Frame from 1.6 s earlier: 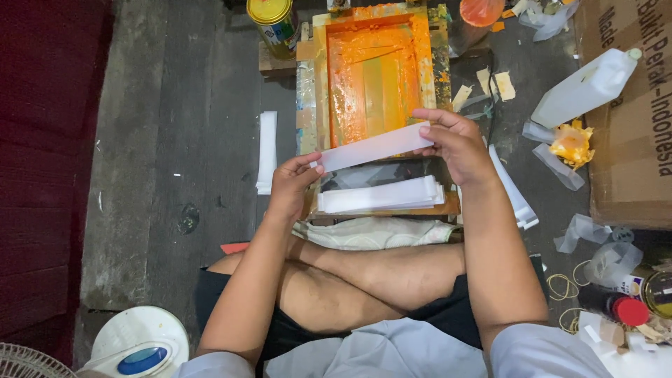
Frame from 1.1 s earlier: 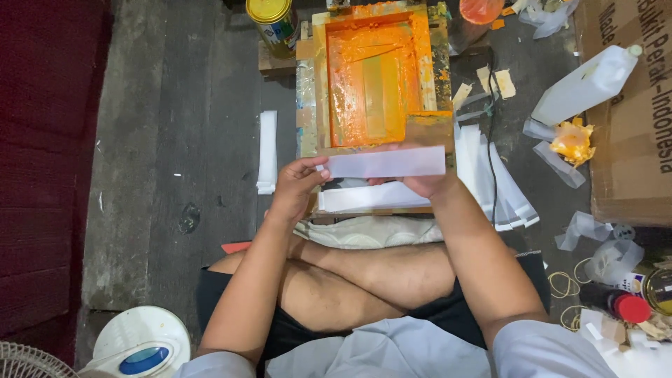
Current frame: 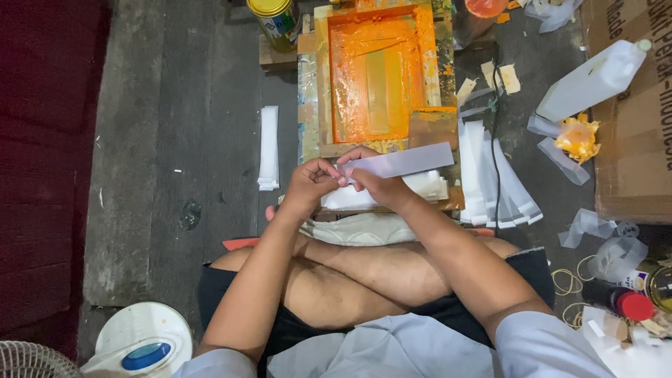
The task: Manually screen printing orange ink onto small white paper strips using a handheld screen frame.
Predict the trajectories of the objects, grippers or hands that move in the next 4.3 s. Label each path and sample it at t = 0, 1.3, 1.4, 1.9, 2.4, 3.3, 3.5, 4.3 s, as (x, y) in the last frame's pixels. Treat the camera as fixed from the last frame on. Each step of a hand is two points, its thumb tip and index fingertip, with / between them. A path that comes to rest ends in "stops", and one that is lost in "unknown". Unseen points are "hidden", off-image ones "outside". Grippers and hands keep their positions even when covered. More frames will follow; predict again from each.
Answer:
translucent white paper strip: (397, 163) (365, 159) (358, 161) (333, 159) (327, 156) (275, 130) (283, 137) (278, 146)
left hand: (346, 182)/(338, 174) (312, 172)/(309, 166) (307, 172)/(304, 165) (284, 167)/(283, 160) (274, 165)/(274, 158) (255, 178)/(255, 171) (271, 178)/(273, 171) (273, 177)/(269, 174)
right hand: (350, 171)/(339, 163) (362, 156)/(357, 154) (364, 156)/(359, 155) (366, 154)/(362, 152) (372, 149)/(360, 147) (268, 108)/(264, 103) (272, 112)/(265, 108) (267, 129)/(267, 112)

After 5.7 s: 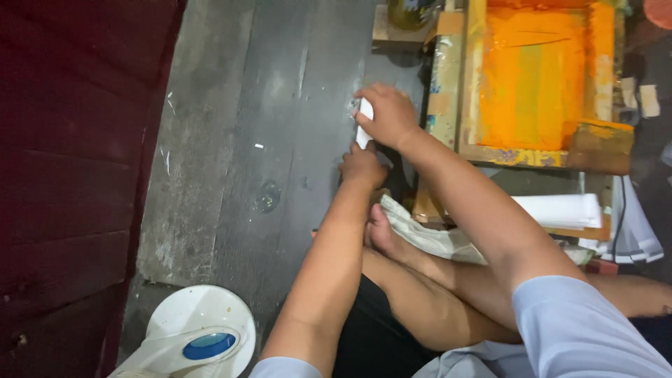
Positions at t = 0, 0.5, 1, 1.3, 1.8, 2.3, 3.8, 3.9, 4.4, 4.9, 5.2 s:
translucent white paper strip: hidden hidden (525, 219) (524, 216) (535, 223) (540, 216) (543, 215) (538, 214) (535, 209) (550, 207) (568, 210)
left hand: (386, 165)/(369, 145) (411, 155)/(404, 152) (492, 237)/(495, 206) (486, 236)/(486, 209) (492, 236)/(497, 211) (506, 225)/(504, 191) (489, 231)/(476, 226) (484, 227)/(472, 219) (467, 224)/(461, 215) (485, 230)/(472, 214) (493, 231)/(479, 215)
right hand: (357, 114)/(358, 98) (520, 214)/(517, 206) (571, 228)/(570, 204) (565, 228)/(560, 201) (579, 239)/(574, 213) (579, 242)/(570, 218) (619, 209)/(608, 191) (617, 209)/(606, 192) (629, 204)/(617, 195) (629, 199)/(626, 182) outside/(616, 164)

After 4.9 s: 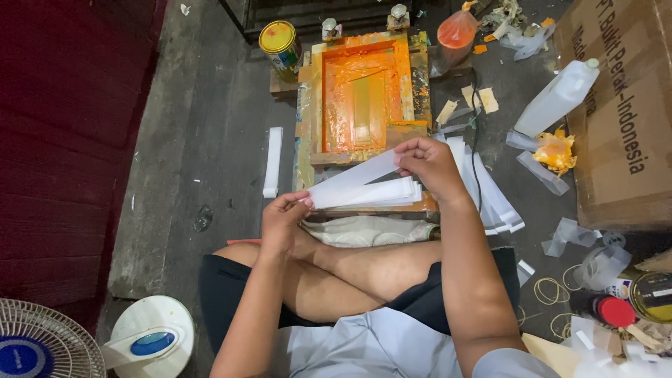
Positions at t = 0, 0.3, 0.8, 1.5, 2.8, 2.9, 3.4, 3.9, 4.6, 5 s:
translucent white paper strip: (353, 178) (356, 177) (363, 191) (356, 189) (321, 177) (323, 177) (334, 181) (346, 137) (355, 128) (352, 126)
wooden screen printing frame with orange ink: (362, 100) (362, 100) (362, 100) (362, 100) (362, 97) (362, 99) (355, 83) (354, 65) stops
wooden squeegee: (406, 133) (406, 133) (406, 133) (406, 133) (405, 132) (405, 131) (404, 110) (406, 71) stops
left hand: (310, 203)/(306, 195) (312, 201)/(306, 193) (332, 211)/(325, 201) (314, 221)/(319, 202) (306, 210)/(305, 189) (307, 211)/(307, 190) (308, 217)/(311, 199) (341, 167)/(338, 148) (368, 180)/(364, 155) (366, 173)/(362, 152)
right hand: (399, 162)/(397, 151) (397, 153)/(379, 139) (331, 203)/(326, 193) (358, 177)/(359, 168) (388, 167)/(380, 127) (387, 166)/(379, 125) (380, 141)/(378, 109) (375, 101)/(383, 76) (380, 107)/(384, 79) (378, 109)/(381, 82)

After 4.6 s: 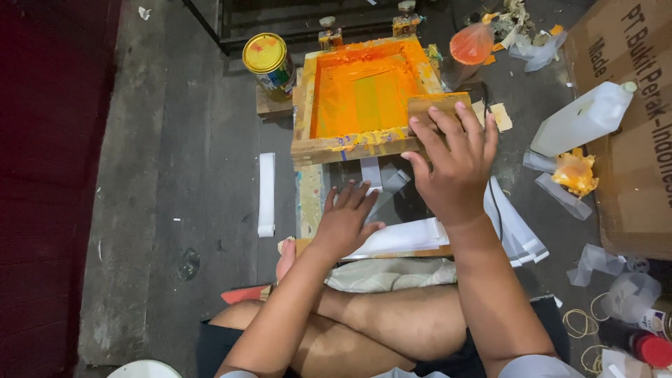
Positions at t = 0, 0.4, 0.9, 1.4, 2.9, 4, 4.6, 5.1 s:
translucent white paper strip: (371, 171) (370, 172) (370, 187) hidden hidden hidden hidden hidden
wooden screen printing frame with orange ink: (368, 99) (364, 99) (365, 110) (368, 118) stops
wooden squeegee: (439, 113) (435, 116) (430, 141) (428, 163) (424, 170) (375, 121) (378, 156) (374, 118)
left hand: (384, 224)/(376, 192) (384, 219)/(375, 189) (339, 185)/(302, 160) (344, 199)/(308, 159) (347, 207)/(309, 162) stops
right hand: (404, 150)/(412, 122) (402, 153)/(409, 125) (405, 178)/(411, 134) (407, 194)/(403, 146) (406, 204)/(392, 159) (373, 134)/(349, 103) (367, 159)/(367, 156) (358, 127)/(351, 107)

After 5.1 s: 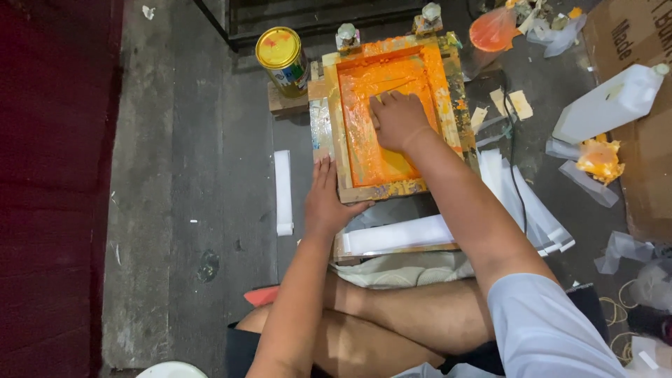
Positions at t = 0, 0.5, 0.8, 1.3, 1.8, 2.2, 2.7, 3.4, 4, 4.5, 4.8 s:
wooden squeegee: (397, 112) (408, 172) (402, 133) (398, 125) (405, 159) (396, 117) (403, 161) (393, 118) (397, 174) (394, 115) (393, 127)
right hand: (380, 122)/(372, 101) (388, 178)/(393, 176) (386, 145)/(385, 137) (382, 140)/(371, 113) (389, 173)/(394, 165) (382, 141)/(376, 109) (391, 173)/(390, 163) (380, 139)/(373, 112) (391, 184)/(390, 174) (382, 129)/(376, 112) (385, 144)/(375, 116)

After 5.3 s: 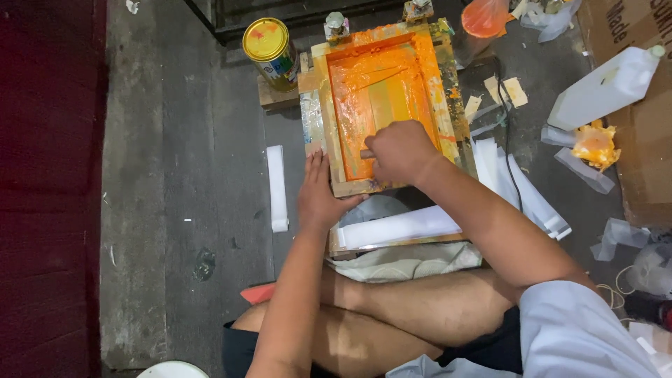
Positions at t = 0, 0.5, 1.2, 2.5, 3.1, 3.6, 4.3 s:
wooden screen printing frame with orange ink: (380, 108) (380, 108) (380, 108) (380, 108) (382, 111) (382, 107) (381, 91)
wooden squeegee: (391, 151) (385, 109) (394, 145) (466, 151) (457, 157) (469, 145) (480, 104)
left hand: (366, 199)/(326, 155) (365, 199)/(326, 154) (364, 199)/(326, 155) (365, 201)/(325, 156) (367, 202)/(326, 158) (363, 199)/(324, 161) (394, 195)/(394, 178)
right hand: (382, 162)/(381, 153) (374, 129)/(367, 98) (382, 154)/(381, 148) (460, 167)/(436, 138) (436, 185)/(425, 150) (439, 181)/(437, 145) (442, 141)/(472, 107)

